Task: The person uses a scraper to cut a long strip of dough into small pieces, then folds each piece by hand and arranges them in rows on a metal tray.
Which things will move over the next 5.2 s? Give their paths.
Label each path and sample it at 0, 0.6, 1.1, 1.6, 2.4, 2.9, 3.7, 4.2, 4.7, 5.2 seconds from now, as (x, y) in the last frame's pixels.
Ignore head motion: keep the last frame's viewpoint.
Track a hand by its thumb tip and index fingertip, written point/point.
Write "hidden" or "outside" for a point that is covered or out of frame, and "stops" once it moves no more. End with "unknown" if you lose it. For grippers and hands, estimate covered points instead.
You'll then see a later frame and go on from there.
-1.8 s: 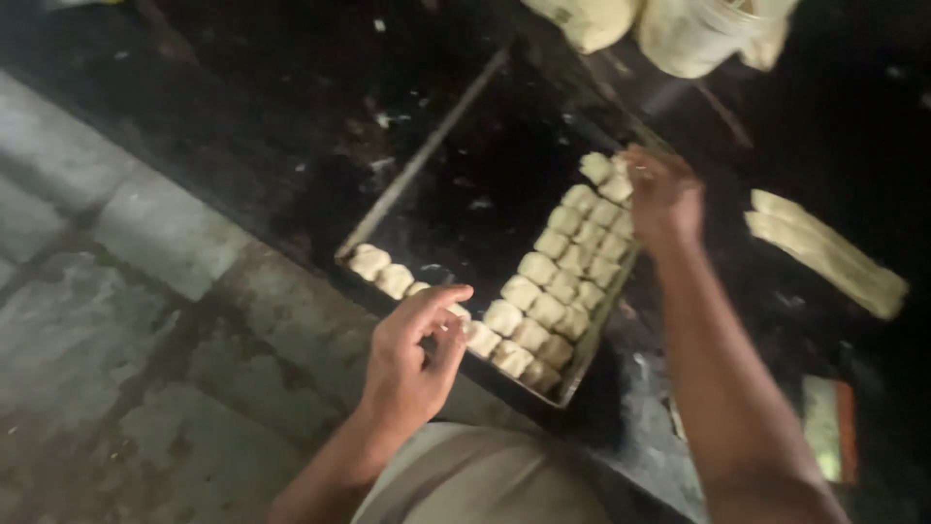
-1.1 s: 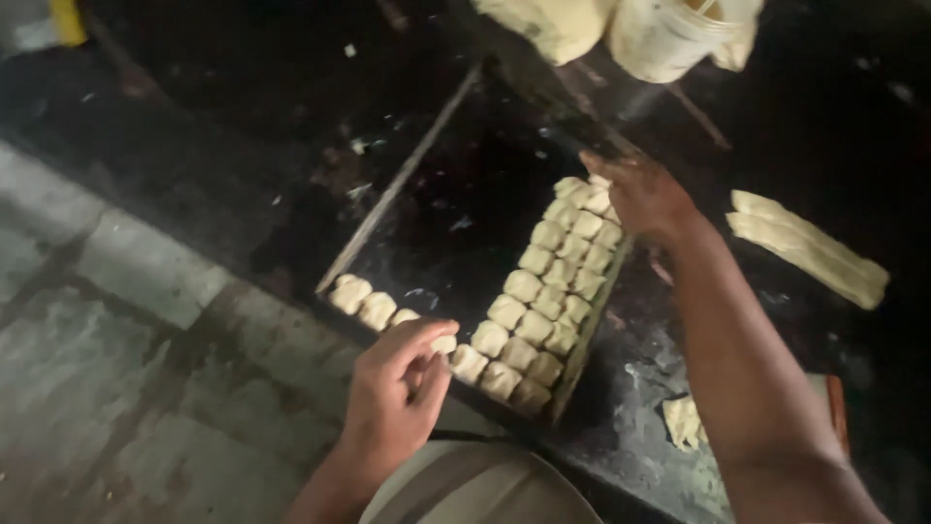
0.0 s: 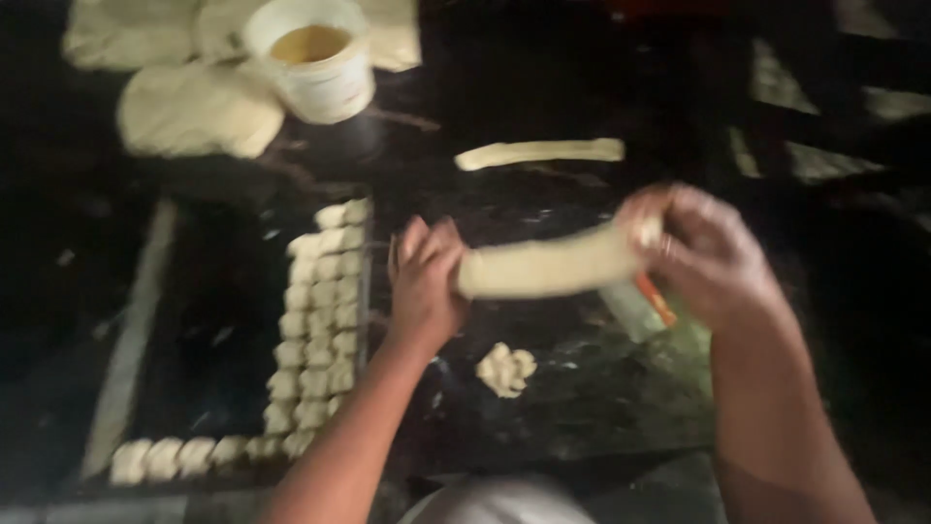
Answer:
metal scraper with orange handle: (640, 304) (640, 304) (640, 304) (640, 304) (640, 304) (640, 304) (629, 363) (612, 406) (694, 361) (738, 335)
long dough strip: (556, 265) (687, 363) (687, 368) (702, 359) (696, 361) (663, 376) (645, 374) (651, 377) hidden hidden
small dough piece: hidden hidden hidden hidden hidden hidden hidden (514, 418) (530, 398) (530, 398)
left hand: (462, 283)/(466, 253) (630, 375)/(614, 357) (631, 381)/(619, 374) (623, 383)/(607, 374) (583, 388)/(577, 377) (514, 398)/(516, 386) (510, 432)/(501, 397) (508, 421)/(503, 399) (509, 412)/(506, 394) (495, 404)/(488, 393)
right hand: (639, 234)/(632, 221) (791, 383)/(791, 334) (756, 416)/(727, 350) (708, 418)/(696, 361) (646, 427)/(615, 379) (562, 459)/(536, 409) (616, 351)/(621, 327) (599, 391)/(616, 354) (699, 351)/(711, 328) (763, 323)/(786, 322)

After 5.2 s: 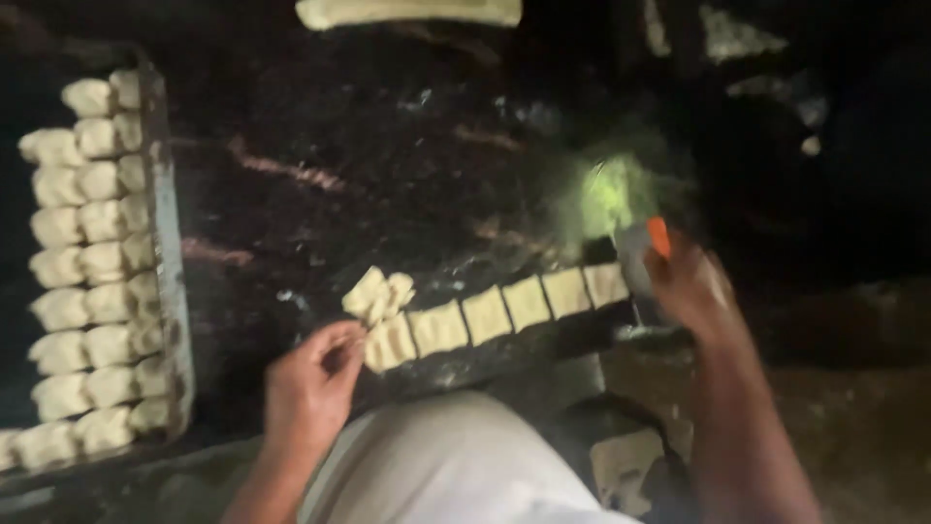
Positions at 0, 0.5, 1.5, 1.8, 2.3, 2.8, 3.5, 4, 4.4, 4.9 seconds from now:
metal scraper with orange handle: (642, 265) (595, 206) (550, 209) stops
small dough piece: (388, 344) (397, 360) (359, 381) (319, 394) (345, 372) (356, 364) (330, 335) (175, 165) (138, 105) (90, 129)
left hand: (366, 347)/(361, 333) (386, 368)/(376, 341) (376, 381)/(377, 352) (315, 364)/(337, 354) (335, 399)/(310, 370) (368, 370)/(382, 344) (142, 423)/(114, 372) outside outside outside
right hand: (666, 255)/(688, 254) (601, 185)/(627, 151) (391, 358)/(383, 343) (348, 404)/(345, 378) (395, 348)/(397, 331) (391, 394)/(388, 379) (357, 319)/(335, 298) (196, 171)/(198, 140) (157, 90)/(142, 76) (313, 130)/(316, 115)

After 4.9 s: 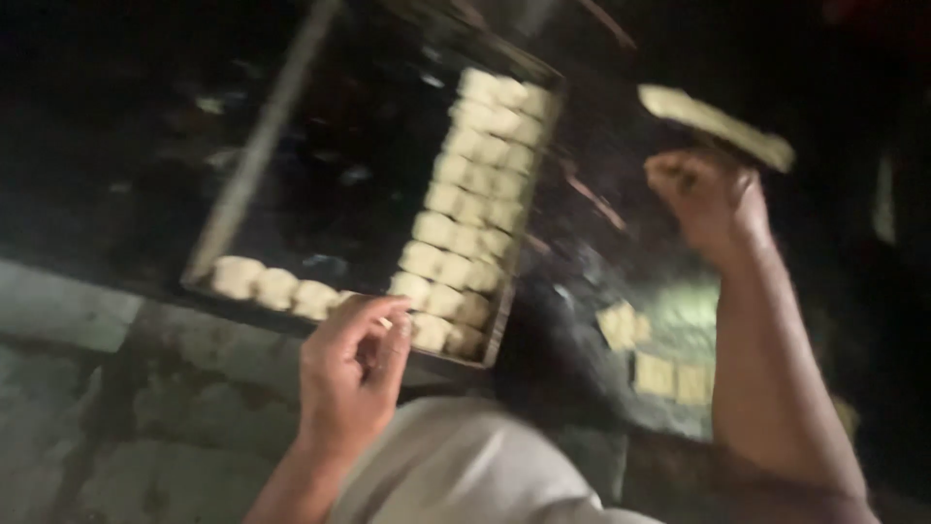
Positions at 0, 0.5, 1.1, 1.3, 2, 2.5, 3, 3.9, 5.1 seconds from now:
small dough piece: (655, 376) (668, 410) (673, 409) (691, 397) (655, 358) (634, 340) (639, 342) (595, 370) (429, 320)
left hand: (409, 326)/(409, 305) (618, 405)/(625, 371) (646, 394)/(650, 375) (683, 405)/(680, 388) (662, 380)/(657, 360) (650, 352)/(634, 327) (638, 349)/(633, 332) (597, 364)/(585, 319) (412, 308)/(416, 285)
right hand: (652, 179)/(653, 168) (659, 416)/(658, 406) (649, 419)/(653, 402) (674, 376)/(667, 360) (685, 367)/(673, 359) (637, 369)/(644, 356) (661, 432)/(654, 421) (612, 356)/(605, 335) (522, 287)/(508, 276)

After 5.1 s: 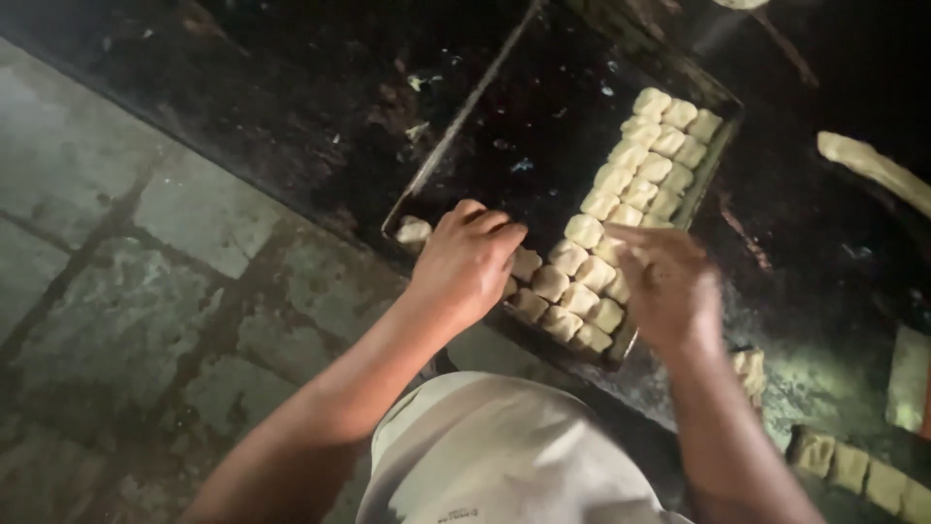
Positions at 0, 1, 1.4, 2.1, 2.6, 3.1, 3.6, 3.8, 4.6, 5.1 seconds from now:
small dough piece: (813, 453) (813, 453) (763, 452) (760, 385) (748, 379) (821, 406) (837, 406) (816, 387) (685, 385) (581, 275)
left hand: (507, 248)/(517, 226) (534, 254)/(535, 220) (723, 431)/(718, 396) (724, 398)/(730, 373) (707, 357)/(715, 366) (749, 410)/(724, 392) (778, 401)/(792, 395) (773, 385)/(771, 376) (597, 290)/(598, 239) (495, 253)/(501, 220)
right hand: (619, 252)/(605, 241) (803, 431)/(805, 410) (736, 454)/(734, 444) (713, 383)/(710, 372) (685, 384)/(714, 370) (781, 400)/(767, 375) (758, 428)/(793, 410) (751, 424)/(778, 418) (679, 383)/(686, 355) (594, 288)/(594, 272)

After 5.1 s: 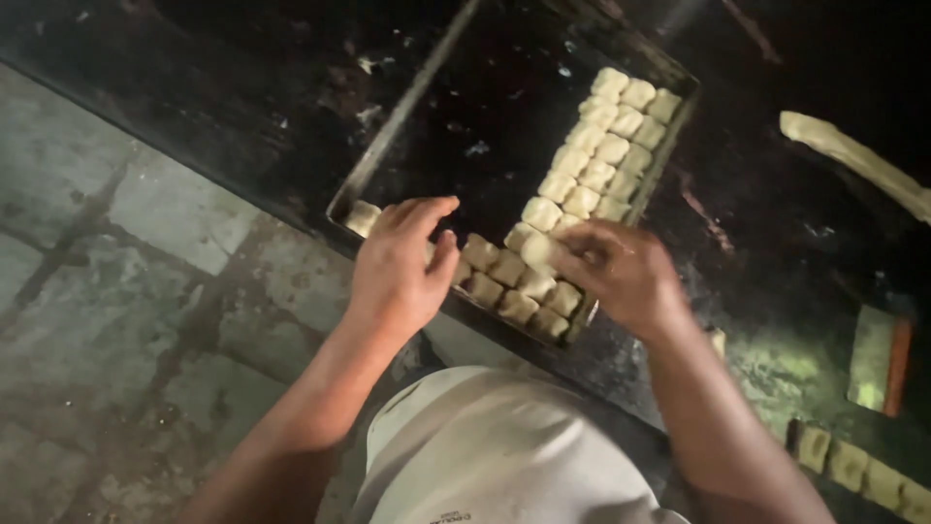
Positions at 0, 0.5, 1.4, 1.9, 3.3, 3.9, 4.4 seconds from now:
small dough piece: (540, 252) (470, 229) (485, 210) stops
small dough piece: (813, 448) (813, 448) (793, 429) (701, 293) (751, 352) (756, 387) (693, 363)
left hand: (448, 233)/(451, 198) (457, 229)/(476, 210) (629, 308)/(642, 278) (684, 305)/(682, 277) (734, 341)/(738, 337) (689, 376)/(672, 376) (663, 371)/(642, 354)
right hand: (558, 265)/(558, 250) (593, 242)/(596, 218) (781, 433)/(789, 431) (668, 349)/(687, 337) (710, 374)/(735, 362) (803, 396)/(808, 393) (715, 365)/(723, 343)

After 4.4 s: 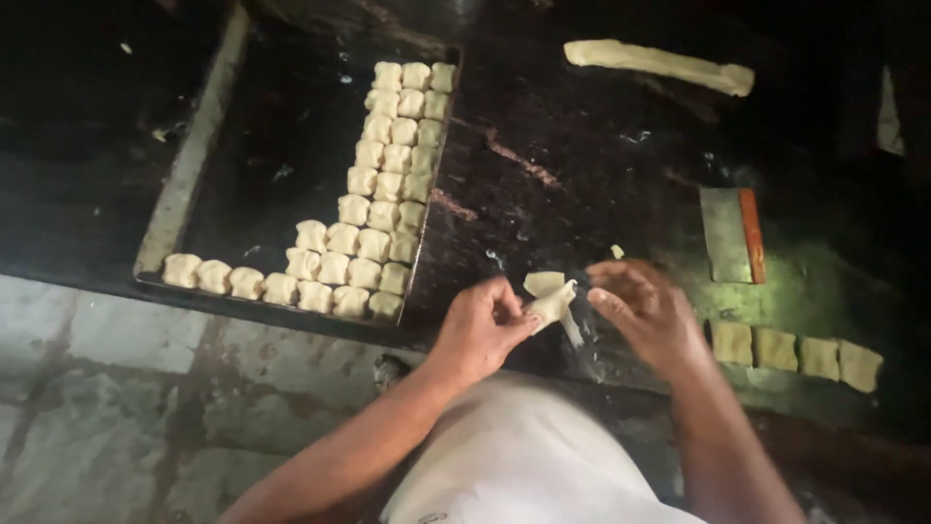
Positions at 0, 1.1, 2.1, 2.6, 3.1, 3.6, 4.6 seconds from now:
small dough piece: (551, 306) (517, 315) (323, 220) (352, 216) (318, 207) stops
small dough piece: (732, 342) (732, 342) (732, 342) (732, 342) (732, 342) (542, 302) (544, 304)
left hand: (540, 322)/(520, 313) (502, 304)/(480, 236) (313, 239)/(302, 214) (349, 216)/(362, 204) (411, 222)/(406, 187) (554, 305)/(561, 300) (528, 289)/(543, 286)
right hand: (592, 300)/(596, 276) (540, 310)/(537, 285) (368, 222)/(366, 201) (556, 284)/(556, 276) (762, 329)/(760, 309) (600, 275)/(601, 256) (545, 328)/(547, 309)

